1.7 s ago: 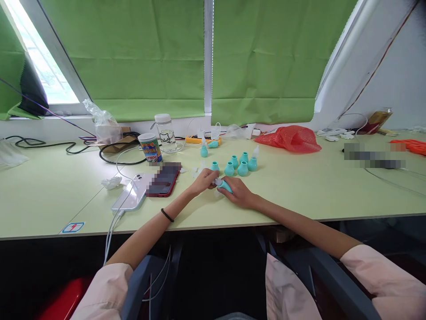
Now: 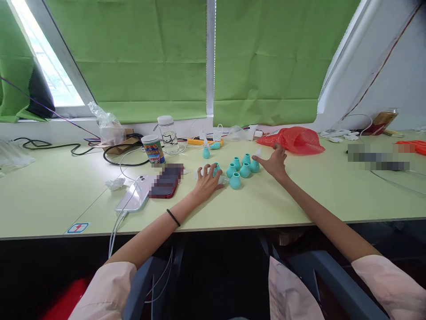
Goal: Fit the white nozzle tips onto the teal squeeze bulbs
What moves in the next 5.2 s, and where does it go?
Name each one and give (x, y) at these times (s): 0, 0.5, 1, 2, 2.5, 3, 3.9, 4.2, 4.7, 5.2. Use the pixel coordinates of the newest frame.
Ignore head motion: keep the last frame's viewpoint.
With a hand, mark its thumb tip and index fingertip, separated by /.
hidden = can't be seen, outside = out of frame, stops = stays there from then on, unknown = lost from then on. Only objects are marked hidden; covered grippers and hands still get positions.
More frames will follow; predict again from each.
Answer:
teal squeeze bulb: (254, 165) (262, 168) (236, 190) (236, 188) stops
white nozzle tip: (258, 153) (259, 162) (227, 183) (226, 181) stops
left hand: (224, 185)/(222, 174) (222, 177)/(221, 173) (228, 174)/(220, 190) (225, 184)/(230, 175) (228, 185)/(230, 183) (227, 181)/(227, 182) (226, 182)/(227, 182) (227, 179)/(226, 180) (229, 181)/(231, 175) (228, 182)/(230, 183)
right hand: (255, 157)/(274, 144) (253, 165)/(251, 162) (230, 189)/(231, 190) (229, 186)/(228, 179) stops

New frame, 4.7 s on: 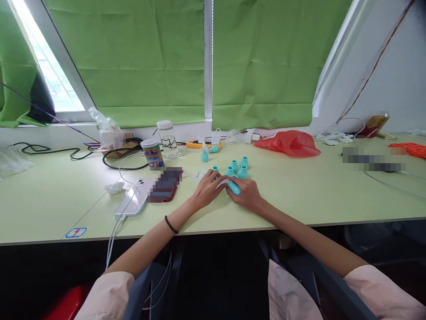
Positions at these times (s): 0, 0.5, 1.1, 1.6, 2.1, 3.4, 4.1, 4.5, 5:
teal squeeze bulb: (234, 188) (233, 189) (233, 191) (232, 193) (232, 197) (256, 174) (256, 168) (255, 172) (254, 174)
teal squeeze bulb: (204, 156) (204, 156) (204, 156) (204, 156) (204, 156) (204, 156) (204, 156) (204, 156) (219, 146)
white nozzle tip: (204, 146) (204, 146) (204, 146) (204, 146) (204, 146) (204, 146) (204, 146) (204, 142) (216, 134)
left hand: (227, 184)/(229, 178) (226, 185)/(227, 186) (203, 178)/(210, 173) (229, 191)/(221, 190) (228, 189)/(220, 199) (226, 191)/(219, 188) (222, 177)/(216, 172) (210, 147)/(210, 138) (222, 136)/(217, 122)
right hand: (229, 187)/(228, 179) (228, 189)/(227, 180) (227, 191)/(225, 181) (227, 194)/(226, 191) (225, 198)/(227, 199) (247, 171)/(247, 172) (252, 163)/(255, 167) (249, 168)/(252, 170) (246, 165)/(255, 154)

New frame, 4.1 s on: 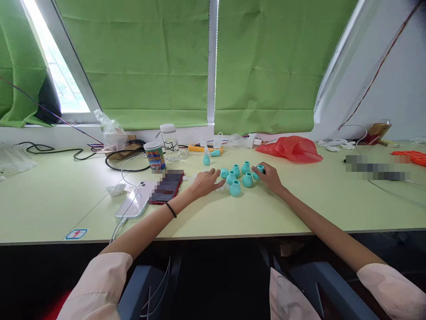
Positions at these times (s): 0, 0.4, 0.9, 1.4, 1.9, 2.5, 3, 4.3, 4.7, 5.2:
teal squeeze bulb: (206, 160) (206, 160) (222, 151) (239, 194) (231, 195) (229, 199) stops
white nozzle tip: (206, 149) (207, 146) (219, 138) (225, 182) (221, 188) (218, 192) stops
left hand: (224, 181)/(218, 176) (212, 151)/(212, 142) (224, 140)/(220, 126) (234, 179)/(224, 185) (219, 175)/(214, 172) (222, 193)/(224, 192) (223, 192)/(224, 194) (221, 193)/(222, 193) (218, 179)/(218, 179) (219, 181)/(219, 182)
right hand: (254, 168)/(257, 172) (251, 172)/(253, 174) (248, 170)/(257, 159) (231, 195)/(231, 193) (223, 197)/(224, 189) (224, 199)/(223, 193) (226, 198)/(227, 195) (225, 198)/(226, 195) (225, 198)/(227, 195) (221, 200)/(225, 195)

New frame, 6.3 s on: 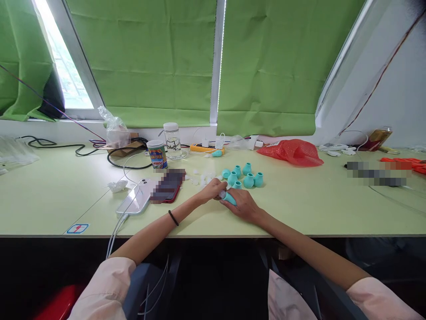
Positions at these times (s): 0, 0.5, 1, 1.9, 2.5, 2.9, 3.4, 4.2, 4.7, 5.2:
teal squeeze bulb: (230, 199) (250, 183) (248, 189) (247, 185) stops
teal squeeze bulb: (217, 154) (217, 154) (217, 154) (217, 154) (230, 154) (232, 175) (239, 178) (236, 177) stops
white nozzle tip: hidden (209, 155) (209, 155) (214, 149) (220, 143) (223, 167) (233, 171) (230, 169) stops
left hand: (229, 181)/(218, 191) (224, 190)/(219, 182) (227, 189)/(220, 172) unknown
right hand: (222, 202)/(224, 197) (244, 184)/(245, 178) (246, 190)/(245, 184) (249, 188)/(248, 180) (244, 184)/(250, 173) (228, 174)/(227, 168) (230, 177)/(233, 169) stops

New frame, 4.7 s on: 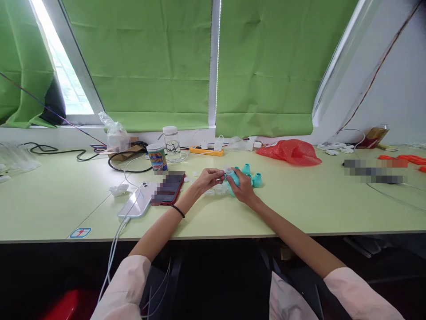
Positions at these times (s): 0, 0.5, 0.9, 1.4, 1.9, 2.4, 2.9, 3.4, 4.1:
teal squeeze bulb: (234, 178) (235, 178) (234, 179) (235, 180) (240, 179) (230, 184) (227, 186) (227, 190) (223, 193)
white nozzle tip: (228, 172) (229, 171) (228, 172) (226, 174) (234, 171) (221, 177) (220, 180) (218, 179) (216, 176)
left hand: (224, 173)/(225, 175) (224, 172)/(224, 175) (223, 172)/(223, 174) (221, 176)/(220, 177) (220, 182)/(221, 184) (217, 167)/(217, 180) (227, 173)/(217, 180) (222, 164)/(214, 175) (217, 181)/(219, 175)
right hand: (228, 176)/(228, 171) (228, 176)/(229, 169) (228, 177)/(228, 170) (227, 179)/(226, 174) (233, 175)/(233, 174) (222, 184)/(224, 180) (220, 186)/(221, 182) (220, 192)/(221, 186) (218, 195)/(215, 190)

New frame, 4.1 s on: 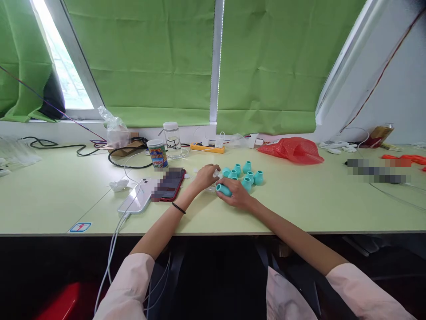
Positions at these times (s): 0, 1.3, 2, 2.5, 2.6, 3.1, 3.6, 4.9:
teal squeeze bulb: (224, 190) (220, 190) (219, 192) (217, 191) (217, 191) (217, 191) (217, 190) (217, 184)
left hand: (218, 178)/(220, 172) (217, 180)/(222, 173) (218, 179)/(219, 172) (217, 177)/(220, 171) (217, 176)/(220, 171) (219, 174)/(217, 169) (219, 175)/(217, 170) (231, 203)/(231, 201)
right hand: (219, 192)/(216, 187) (215, 193)/(213, 186) (215, 192)/(214, 183) (216, 191)/(215, 185) (216, 191)/(215, 185) (217, 190)/(216, 186) (218, 189)/(216, 184) (265, 186)/(266, 187)

